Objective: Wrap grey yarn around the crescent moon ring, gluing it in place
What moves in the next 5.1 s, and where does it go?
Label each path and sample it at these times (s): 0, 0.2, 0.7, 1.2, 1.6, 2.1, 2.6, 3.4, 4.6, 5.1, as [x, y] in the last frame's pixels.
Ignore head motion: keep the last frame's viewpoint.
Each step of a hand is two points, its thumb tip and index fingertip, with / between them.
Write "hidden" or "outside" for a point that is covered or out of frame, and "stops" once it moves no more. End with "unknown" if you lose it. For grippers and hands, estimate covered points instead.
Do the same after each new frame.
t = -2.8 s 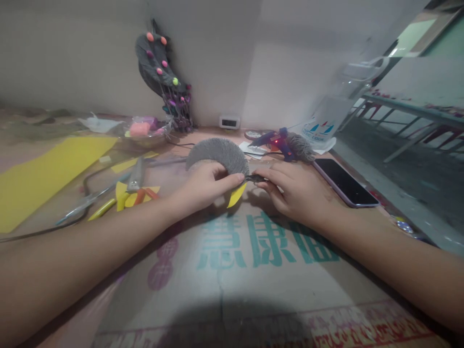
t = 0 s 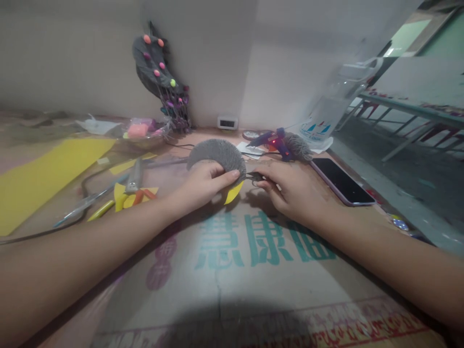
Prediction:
grey yarn-wrapped crescent moon: [218, 152] [218, 151] [218, 153] [219, 153] [218, 152] [219, 153] [213, 148] [221, 153] [219, 140] [217, 140]
pink thread snips: [257, 177] [256, 178] [255, 180] [256, 180] [258, 177] [255, 180] [262, 178] [242, 216] stops
left hand: [242, 172]/[219, 189] [242, 172]/[218, 190] [244, 174]/[221, 191] [243, 175]/[222, 192] [242, 174]/[220, 191] [243, 176]/[221, 191] [235, 164]/[218, 183] [246, 174]/[230, 187] [229, 159]/[222, 173] [230, 163]/[225, 171]
right hand: [259, 182]/[249, 175] [259, 182]/[250, 175] [258, 183]/[251, 177] [258, 183]/[249, 179] [260, 181]/[251, 174] [259, 182]/[250, 177] [259, 186]/[252, 174] [247, 183]/[247, 189] [265, 168]/[265, 175] [282, 152]/[284, 148]

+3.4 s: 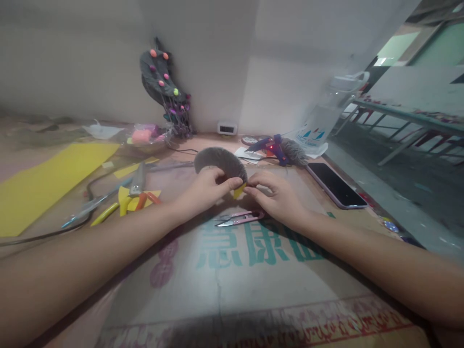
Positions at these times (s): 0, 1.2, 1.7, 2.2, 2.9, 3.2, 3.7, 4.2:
grey yarn-wrapped crescent moon: [221, 159] [220, 146] [217, 145] [220, 148] [223, 150] [217, 150] stops
blue hot glue gun: [269, 146] [269, 146] [271, 145] [269, 144] [266, 143] [287, 133] [276, 183] [275, 181]
left hand: [244, 178]/[229, 191] [228, 164]/[222, 177] [230, 168]/[225, 175] [230, 167]/[225, 174] [231, 169]/[227, 177] [228, 163]/[221, 176] [225, 161]/[220, 172] [224, 161]/[220, 171]
right hand: [246, 187]/[246, 192] [262, 172]/[263, 179] [280, 157]/[281, 153] unknown

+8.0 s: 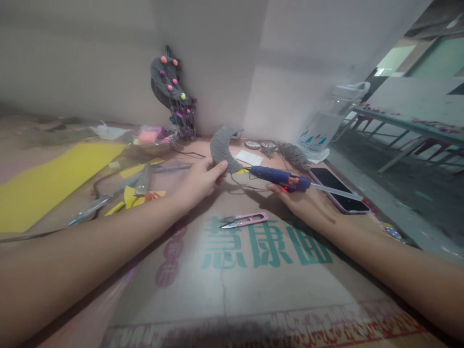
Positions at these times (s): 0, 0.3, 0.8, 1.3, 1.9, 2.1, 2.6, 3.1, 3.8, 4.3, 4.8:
grey yarn-wrapped crescent moon: [220, 148] [220, 148] [221, 147] [220, 149] [222, 148] [220, 148] [226, 155] [228, 157] [232, 160] [234, 162] [228, 152]
blue hot glue gun: [281, 179] [282, 178] [284, 170] [273, 145] [268, 149] stops
left hand: [229, 163]/[223, 174] [229, 163]/[223, 174] [229, 163]/[224, 174] [232, 163]/[227, 178] [231, 162]/[226, 177] [231, 162]/[226, 177] [229, 168]/[224, 180] [228, 169]/[224, 181] [232, 173]/[228, 184] [236, 175]/[228, 189] [230, 168]/[225, 178]
right hand: [266, 184]/[263, 173] [266, 183]/[264, 181] [276, 170]/[278, 186] [269, 153]/[273, 151] [275, 163]/[273, 159] [251, 187]/[246, 179] [259, 175]/[257, 180] [256, 178]/[259, 183] [257, 179]/[257, 182] [258, 178]/[256, 181] [266, 167]/[263, 164]

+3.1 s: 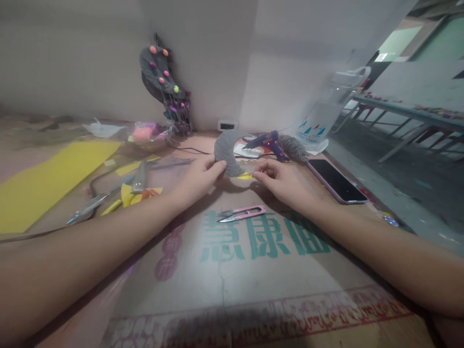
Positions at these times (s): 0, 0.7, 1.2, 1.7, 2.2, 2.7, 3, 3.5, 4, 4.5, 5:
grey yarn-wrapped crescent moon: [224, 151] [228, 154] [231, 156] [224, 146] [223, 147] [221, 143] [218, 139] [219, 140] [215, 138] [221, 144] [207, 135]
left hand: [225, 164]/[221, 176] [229, 168]/[225, 179] [233, 169]/[225, 183] [227, 162]/[222, 172] [223, 161]/[220, 173] [221, 159]/[219, 170] [219, 157]/[218, 169] [220, 157]/[219, 169] [218, 154]/[218, 166] [222, 158]/[221, 171] [212, 152]/[213, 160]
right hand: [253, 172]/[257, 177] [255, 172]/[255, 175] [255, 172]/[254, 175] [263, 160]/[261, 157] [271, 155]/[266, 157] [285, 154]/[286, 155] [250, 174]/[248, 177] [247, 182]/[247, 188] [244, 182]/[242, 178] [243, 179]/[247, 186] [245, 189]/[243, 197]

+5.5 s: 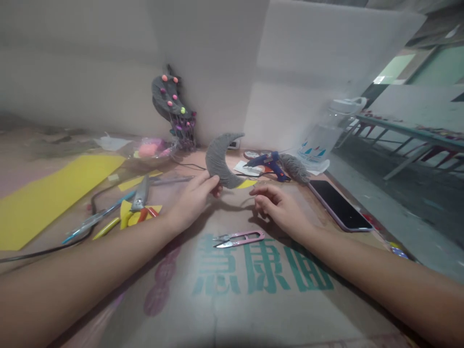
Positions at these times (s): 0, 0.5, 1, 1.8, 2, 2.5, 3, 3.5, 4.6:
grey yarn-wrapped crescent moon: [215, 157] [205, 189] [214, 175] [220, 177] [220, 178] [215, 175] [215, 173] [218, 177] [218, 178]
pink thread snips: [240, 239] [240, 239] [240, 239] [240, 239] [240, 239] [240, 239] [233, 243] [262, 195] [253, 195]
left hand: [219, 177]/[218, 190] [235, 193]/[234, 194] [227, 178]/[219, 196] [238, 188]/[231, 198] [240, 192]/[233, 198] [236, 183]/[225, 202] [233, 182]/[226, 196] [237, 189]/[235, 193] [239, 190]/[236, 193]
right hand: [253, 196]/[250, 197] [255, 197]/[258, 202] [248, 213]/[254, 216] [245, 204]/[247, 212] [246, 205]/[248, 213] [263, 183]/[260, 191] [238, 249]/[231, 241] [264, 199]/[251, 187] [257, 201]/[245, 192]

